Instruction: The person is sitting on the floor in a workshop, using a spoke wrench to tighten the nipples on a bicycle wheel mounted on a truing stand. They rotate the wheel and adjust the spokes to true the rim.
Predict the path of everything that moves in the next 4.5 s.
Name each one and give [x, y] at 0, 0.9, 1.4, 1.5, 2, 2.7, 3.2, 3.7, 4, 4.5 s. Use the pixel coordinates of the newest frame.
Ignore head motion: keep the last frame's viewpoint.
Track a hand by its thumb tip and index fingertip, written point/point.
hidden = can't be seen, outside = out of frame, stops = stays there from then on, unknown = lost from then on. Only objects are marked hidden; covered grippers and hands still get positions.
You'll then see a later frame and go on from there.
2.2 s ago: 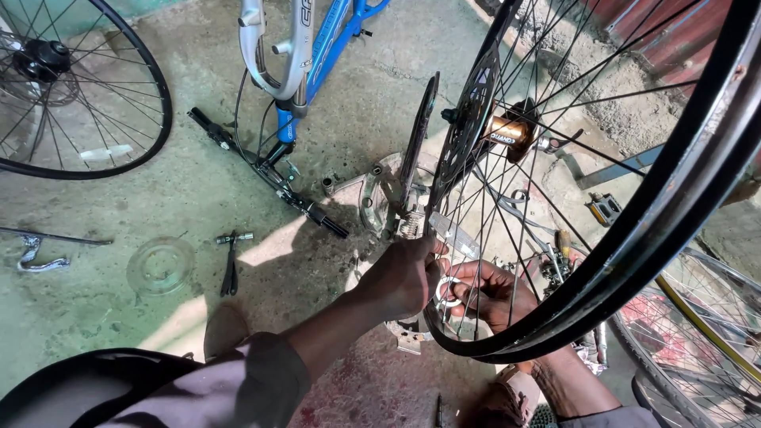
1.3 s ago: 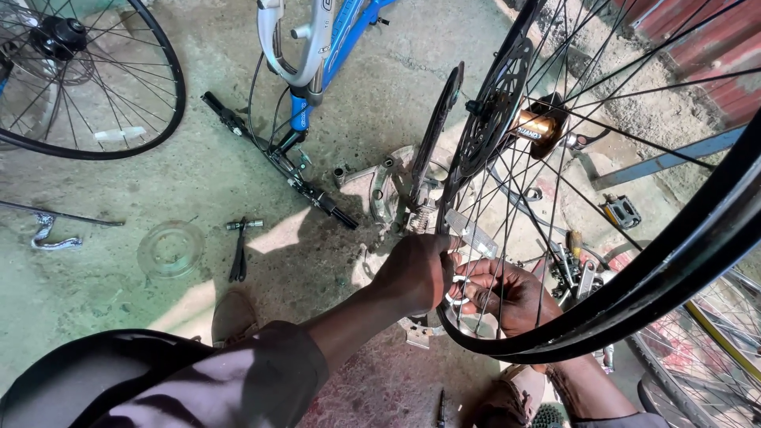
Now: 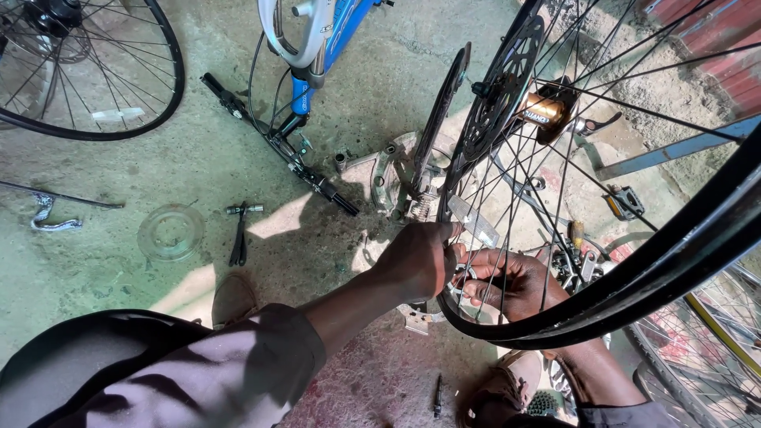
round silver spoke wrench: [461, 282] [464, 285] [461, 282] [460, 282] [462, 273] [474, 265] [460, 267] [460, 278] [456, 275] [454, 275]
left hand: [444, 262]/[458, 226] [459, 257]/[455, 251] [453, 261]/[456, 246] [456, 262]/[453, 247] [445, 232]/[453, 245] [441, 233]/[444, 231] [447, 247]/[458, 247] [454, 253]/[458, 247] [445, 253]/[451, 246] [459, 272]/[449, 255]
right hand: [471, 291]/[462, 269] [461, 279]/[463, 285] [462, 278]/[466, 291] [460, 280]/[465, 292] [462, 272]/[468, 265] [478, 258]/[483, 258] [475, 261]/[478, 264] [472, 252]/[474, 253] [474, 254]/[477, 259] [464, 254]/[466, 269]

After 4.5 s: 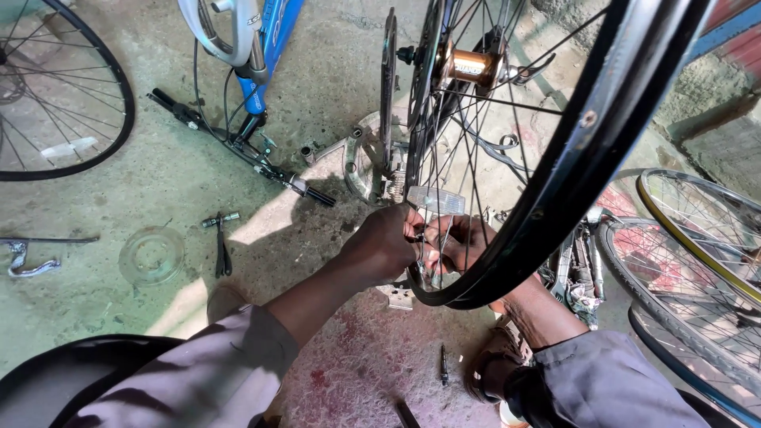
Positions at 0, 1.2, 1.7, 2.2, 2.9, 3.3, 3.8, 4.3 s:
round silver spoke wrench: [423, 253] [437, 242] [459, 221] [459, 224] [456, 228] stops
left hand: [427, 250]/[417, 234] [403, 218]/[408, 218] [406, 213]/[413, 231] [399, 210]/[416, 220] [401, 213]/[407, 208] [406, 212]/[411, 209] [403, 216]/[417, 212] [399, 217]/[419, 214]
right hand: [429, 231]/[435, 246] [432, 224]/[433, 229] [465, 211]/[463, 206] [463, 211]/[463, 212] [476, 212]/[475, 212] [471, 231]/[471, 229] [464, 223]/[463, 219] [458, 226]/[454, 220]

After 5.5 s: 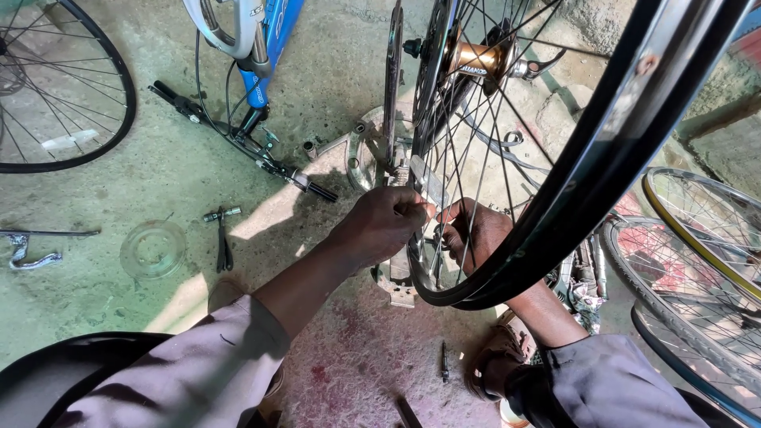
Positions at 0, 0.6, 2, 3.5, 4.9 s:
round silver spoke wrench: [441, 237] [444, 240] [443, 236] [431, 245] [428, 246]
left hand: [418, 208]/[426, 217] [416, 214]/[423, 220] [430, 196]/[425, 224] [421, 210]/[422, 233] [424, 209]/[420, 232]
right hand: [448, 228]/[449, 227] [445, 230]/[448, 229] [451, 230]/[453, 227] [436, 226]/[439, 222] [426, 238]/[434, 226]

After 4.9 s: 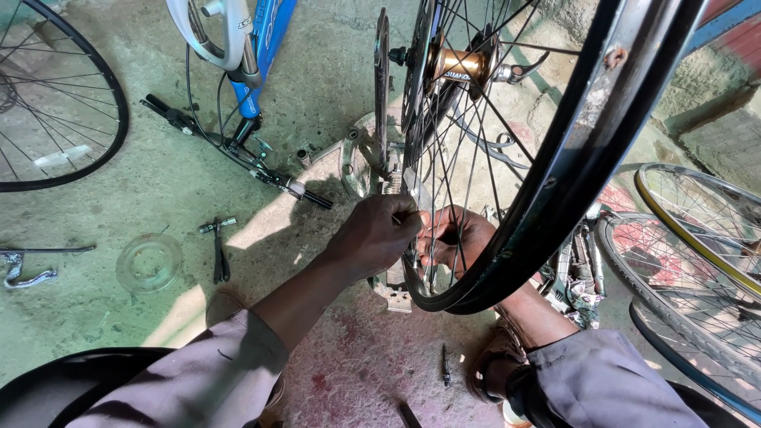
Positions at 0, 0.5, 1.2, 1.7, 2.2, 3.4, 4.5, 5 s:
round silver spoke wrench: [420, 248] [418, 247] [420, 243] [421, 241] [422, 241] [433, 236] [459, 195] [455, 200]
left hand: [413, 212]/[410, 234] [415, 211]/[410, 234] [422, 217]/[410, 215] [419, 215]/[415, 229] [419, 215]/[414, 223] [423, 222]/[416, 233] [383, 172]/[398, 195] [349, 179]/[381, 193]
right hand: [417, 241]/[426, 228] [418, 240]/[427, 231] [425, 228]/[427, 222] [428, 224]/[432, 218] [424, 232]/[427, 227] [451, 204]/[441, 213] [466, 188]/[461, 180] [461, 192]/[453, 186]

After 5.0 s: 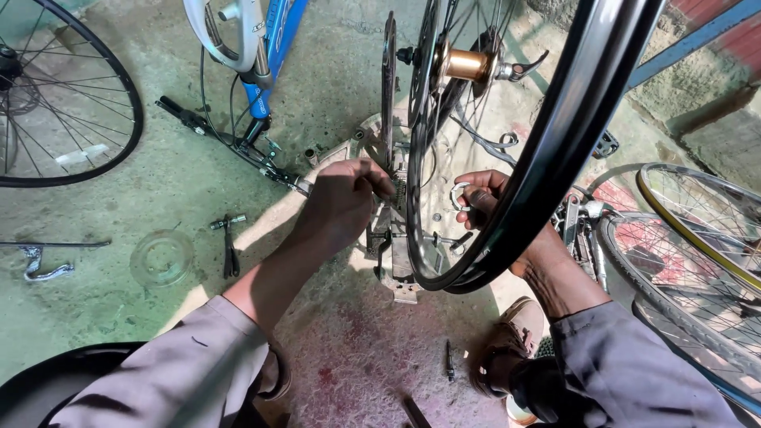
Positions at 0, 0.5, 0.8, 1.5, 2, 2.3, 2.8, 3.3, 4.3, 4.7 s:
round silver spoke wrench: [461, 196] [457, 204] [454, 210] [458, 212] stops
left hand: [358, 173]/[389, 188] [369, 194]/[393, 210] [372, 194]/[393, 205] [409, 177]/[417, 128] [404, 182]/[423, 155] [400, 177]/[412, 153] [410, 193]/[414, 168] [406, 165]/[424, 161] [416, 179]/[417, 166] [417, 178]/[426, 160]
right hand: [467, 188]/[459, 182] [466, 196]/[455, 190] [464, 198]/[450, 199] [461, 187]/[457, 205] [458, 190]/[456, 203] [455, 189]/[459, 204] [467, 210]/[461, 195] [455, 194]/[455, 208] stops

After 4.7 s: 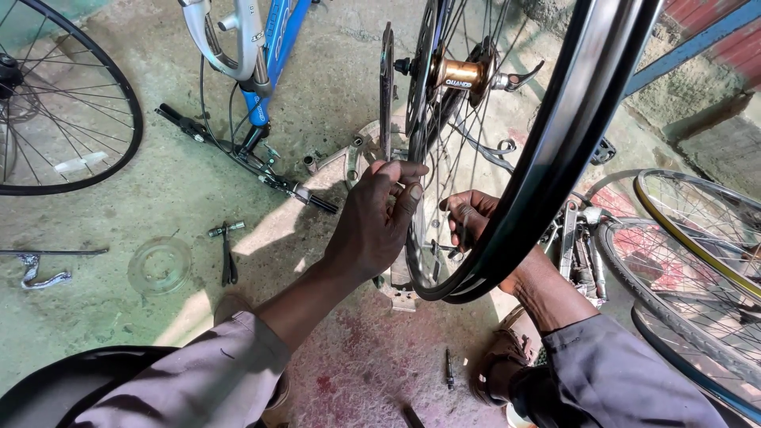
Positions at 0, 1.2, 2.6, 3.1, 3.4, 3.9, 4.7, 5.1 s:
left hand: [414, 185]/[423, 167] [418, 155]/[429, 172] [380, 170]/[386, 169] [396, 165]/[398, 165] [390, 179]/[400, 178] [397, 184]/[404, 189] [405, 180]/[405, 192] [411, 181]/[410, 192]
right hand: [452, 200]/[451, 213] [506, 167]/[499, 175] [507, 144]/[498, 148] [493, 155]/[484, 159] [487, 166]/[477, 169] [479, 189]/[472, 190] [474, 191]/[462, 196] [473, 193]/[462, 197]

